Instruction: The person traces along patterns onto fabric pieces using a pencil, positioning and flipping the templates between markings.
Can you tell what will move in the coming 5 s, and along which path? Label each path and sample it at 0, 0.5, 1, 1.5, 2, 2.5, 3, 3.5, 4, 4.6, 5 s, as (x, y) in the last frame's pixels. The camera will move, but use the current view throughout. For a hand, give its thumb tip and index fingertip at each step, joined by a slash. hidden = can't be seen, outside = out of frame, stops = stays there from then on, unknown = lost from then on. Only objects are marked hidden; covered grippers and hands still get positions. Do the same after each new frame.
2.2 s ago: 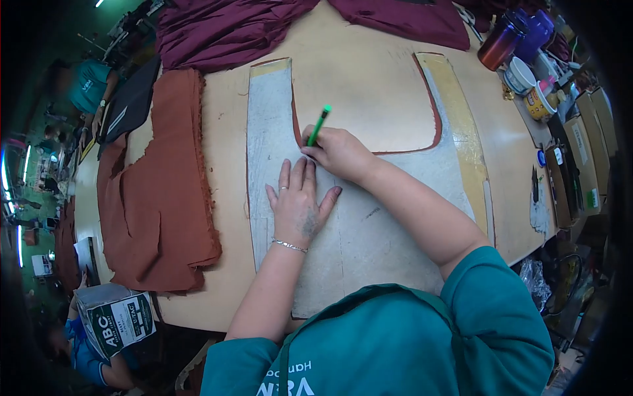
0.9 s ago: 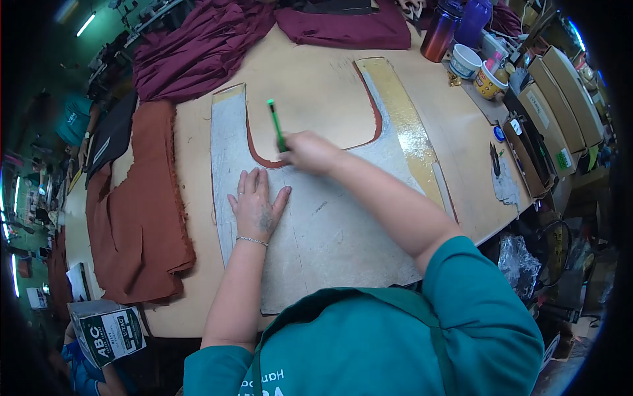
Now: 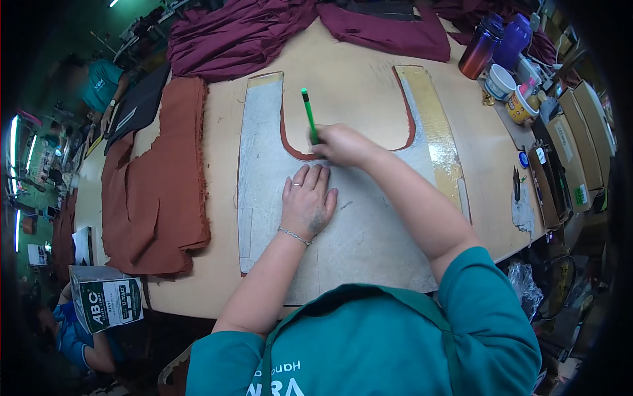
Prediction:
green pencil: (311, 119) (422, 122) (398, 112) (442, 114) (457, 119) (452, 120) (452, 119) (447, 121) (421, 116) (428, 96) (403, 45)
gray U-shaped pattern template with yellow tape: (346, 198) (346, 198) (346, 198) (346, 198) (367, 185) (374, 184) (372, 185) (367, 191) (347, 198) stops
left hand: (333, 190)/(325, 168) (344, 190)/(336, 167) (391, 197)/(384, 165) (392, 196)/(385, 166) (408, 136)/(411, 121) (409, 132)/(411, 120) (406, 133)/(409, 119) (422, 176)/(428, 159) (420, 200)/(421, 171) stops
right hand: (313, 150)/(316, 141) (398, 136)/(400, 135) (383, 140)/(388, 136) (420, 126)/(422, 125) (456, 140)/(457, 139) (453, 144)/(455, 143) (443, 144)/(456, 142) (443, 144)/(455, 141) (399, 127)/(399, 134) (415, 118)/(416, 115) (395, 64)/(397, 64)

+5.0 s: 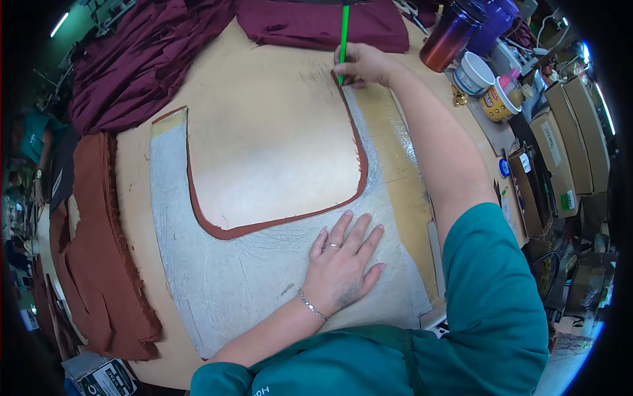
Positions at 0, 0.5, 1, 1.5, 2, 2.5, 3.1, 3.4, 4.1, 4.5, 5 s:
green pencil: (344, 40) (392, 148) (393, 148) (356, 46) (386, 151) (396, 129) (376, 45) (384, 44) (391, 150) (400, 109) (372, 51)
left hand: (379, 265)/(380, 229) (378, 267)/(378, 231) (377, 266)/(377, 232) (376, 266)/(377, 231) (376, 267)/(376, 231) (375, 266)/(376, 232) (377, 265)/(377, 231) (379, 246)/(378, 213) (380, 257)/(382, 223) stops
right hand: (334, 67)/(337, 67) (359, 169)/(361, 168) (360, 181)/(364, 175) (338, 68)/(339, 65) (351, 181)/(355, 176) (368, 159)/(372, 152) (349, 45)/(355, 51) (353, 46)/(355, 51) (354, 191)/(361, 180) (367, 147)/(375, 134) (342, 83)/(351, 73)

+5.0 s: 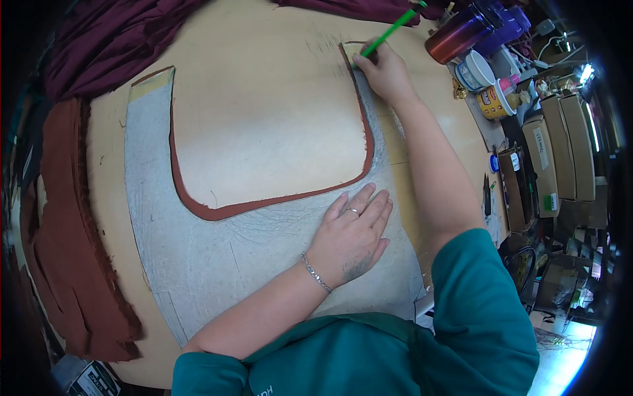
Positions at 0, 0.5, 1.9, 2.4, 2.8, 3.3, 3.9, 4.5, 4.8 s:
green pencil: (390, 32) (419, 127) (388, 19) (393, 20) (441, 62) (475, 180) (462, 137) (461, 165) (462, 235)
left hand: (384, 240)/(389, 204) (384, 241)/(389, 204) (375, 82)/(364, 57) (373, 83)/(365, 58) (383, 94)/(367, 65) (425, 214)/(429, 169) (424, 220)/(427, 167) (424, 222)/(425, 167) (420, 241)/(426, 208)
right hand: (353, 57)/(363, 50) (378, 157)/(384, 147) (363, 33)/(372, 31) (371, 32)/(382, 33) (420, 52)/(415, 55) (449, 179)/(449, 178) (441, 155)/(443, 152) (444, 182)/(447, 172) (448, 252)/(452, 242)

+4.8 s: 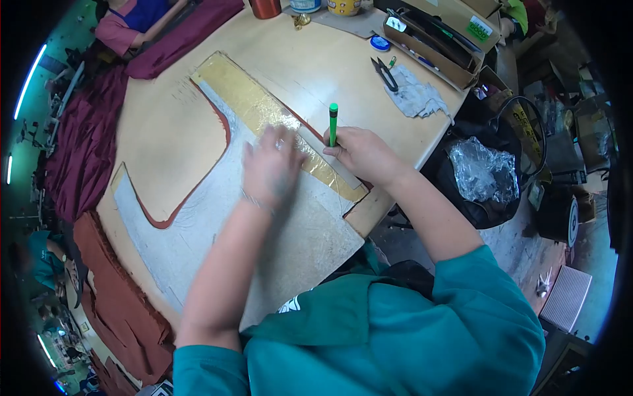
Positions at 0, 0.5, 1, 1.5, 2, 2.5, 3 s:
green pencil: (333, 127) (379, 157) (379, 148) (430, 166) (338, 125) (340, 158) (355, 164)
gray U-shaped pattern template with yellow tape: (234, 216) (234, 216) (234, 216) (234, 216) (227, 226) (236, 232) (251, 234)
left hand: (305, 160)/(291, 131) (346, 211)/(343, 183) (345, 211)/(343, 184) (344, 210)/(341, 187) (173, 304)/(160, 304) (192, 309)/(177, 305) (209, 318)/(186, 311)
right hand: (328, 151)/(329, 140) (352, 173)/(357, 166) (348, 167)/(354, 160) (382, 198)/(389, 190) (356, 155)/(352, 152) (350, 185)/(357, 154) (363, 194)/(375, 157)

